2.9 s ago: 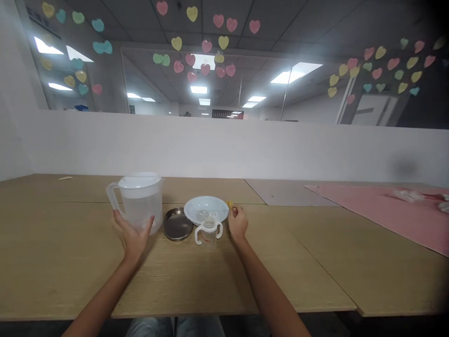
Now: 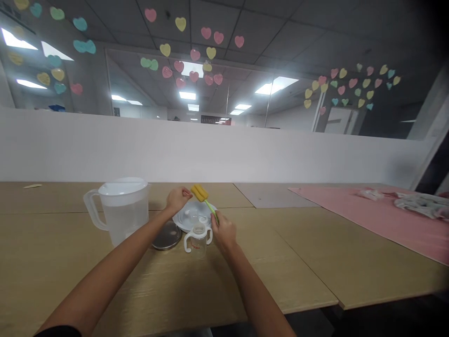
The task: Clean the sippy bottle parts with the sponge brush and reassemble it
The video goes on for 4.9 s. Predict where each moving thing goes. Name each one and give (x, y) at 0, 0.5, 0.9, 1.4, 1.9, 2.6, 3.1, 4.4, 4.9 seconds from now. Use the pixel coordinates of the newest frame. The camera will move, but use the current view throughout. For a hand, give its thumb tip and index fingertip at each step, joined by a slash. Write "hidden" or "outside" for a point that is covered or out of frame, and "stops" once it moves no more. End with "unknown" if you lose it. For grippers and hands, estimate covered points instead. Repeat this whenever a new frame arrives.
clear straw with white weight: (187, 203) (185, 197) (192, 194) (194, 196) (170, 201) (171, 230) (169, 237) stops
left hand: (191, 195)/(190, 195) (189, 186)/(188, 188) (196, 187)/(193, 188) (198, 187)/(196, 190) (174, 193)/(170, 194) (179, 203)/(177, 201) (197, 205)/(193, 196) (163, 218)/(169, 208) (182, 213)/(186, 207)

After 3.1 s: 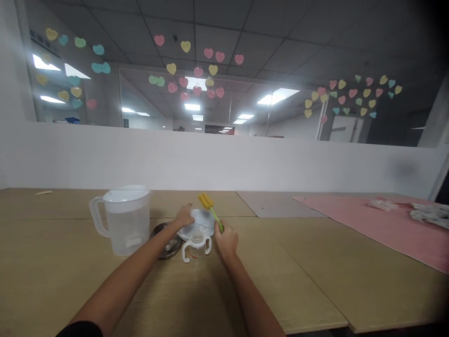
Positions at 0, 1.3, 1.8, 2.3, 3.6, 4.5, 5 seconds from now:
clear silicone nipple: hidden (169, 221) hidden hidden hidden hidden (169, 235)
clear dome cap: hidden hidden hidden hidden hidden (191, 222) (187, 209)
left hand: (197, 213)/(194, 204) (163, 226)/(169, 216) (182, 221)/(186, 215) (200, 234)/(200, 229) (194, 233)/(193, 230) (190, 225)/(191, 226) (190, 206)/(189, 206)

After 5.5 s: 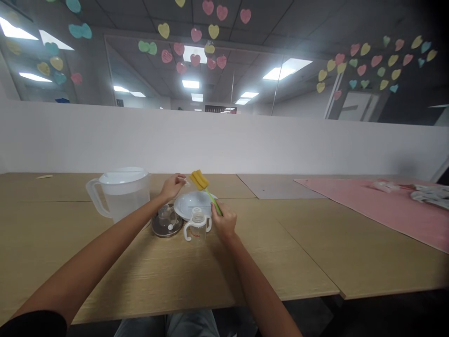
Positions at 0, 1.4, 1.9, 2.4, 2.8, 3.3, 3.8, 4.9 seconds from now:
clear dome cap: (184, 183) (166, 210) stops
white screw collar ring: hidden hidden (194, 209) (188, 192) (189, 186) (185, 182) (171, 200) (166, 223)
left hand: (185, 180)/(186, 177) (171, 211)/(170, 209) (200, 209)/(199, 208) (188, 193)/(186, 193) (189, 184)/(187, 183) (185, 173)/(187, 191) (173, 203)/(172, 197) (167, 218)/(167, 218)

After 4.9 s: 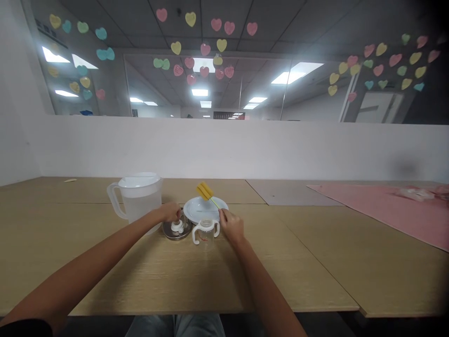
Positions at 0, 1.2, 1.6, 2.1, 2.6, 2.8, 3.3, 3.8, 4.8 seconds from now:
yellow sponge brush with green handle: (212, 201) (214, 198) (214, 198) (219, 187) (209, 201) (208, 202) (211, 205) (241, 195) (231, 207)
clear sippy bottle with white handles: (206, 230) (210, 234) (210, 234) (198, 200) (188, 196) (190, 196) (195, 200) (185, 191) (213, 233)
left hand: (177, 221)/(177, 221) (218, 241)/(215, 223) (218, 242)/(214, 223) (208, 204)/(205, 192) (200, 201)/(199, 190) (200, 203)/(202, 194) (202, 207)/(205, 198) (193, 193)/(195, 190) (221, 238)/(216, 215)
right hand: (221, 210)/(221, 214) (222, 209)/(222, 212) (223, 209)/(222, 212) (229, 201)/(224, 202) (220, 206)/(225, 213) (213, 203)/(218, 207) (216, 206)/(218, 212) (248, 199)/(249, 207) (228, 204)/(230, 203)

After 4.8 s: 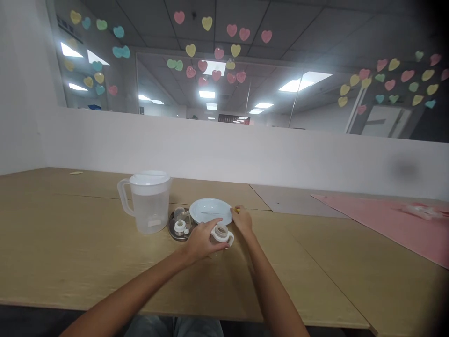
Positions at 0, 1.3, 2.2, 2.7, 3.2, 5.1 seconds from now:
yellow sponge brush with green handle: (237, 213) (247, 229) stops
clear silicone nipple: hidden (184, 217) (184, 208) (192, 201) (202, 217) hidden
thin wire straw brush: (210, 213) (214, 213) (218, 212) (223, 208) (216, 214) hidden
left hand: (227, 244)/(222, 220) (191, 224)/(190, 228) (181, 212)/(183, 209) (188, 205)/(191, 203) (204, 217)/(206, 216) unknown
right hand: (233, 209)/(235, 208) (224, 213)/(222, 213) (228, 215)/(223, 210) (230, 213)/(227, 207) (223, 210)/(221, 209) (186, 246)/(191, 248)

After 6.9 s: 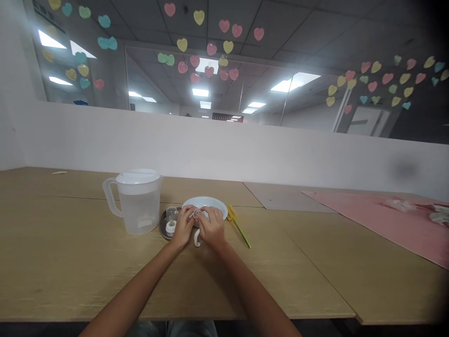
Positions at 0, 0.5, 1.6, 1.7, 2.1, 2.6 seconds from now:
thin wire straw brush: (200, 215) (201, 217) (205, 220) (207, 219) (223, 206) (218, 208)
right hand: (199, 216)/(196, 214) (204, 220)/(198, 219) (214, 225)/(206, 225) (216, 224)/(209, 223) (235, 209)/(228, 207) (226, 203)/(220, 204)

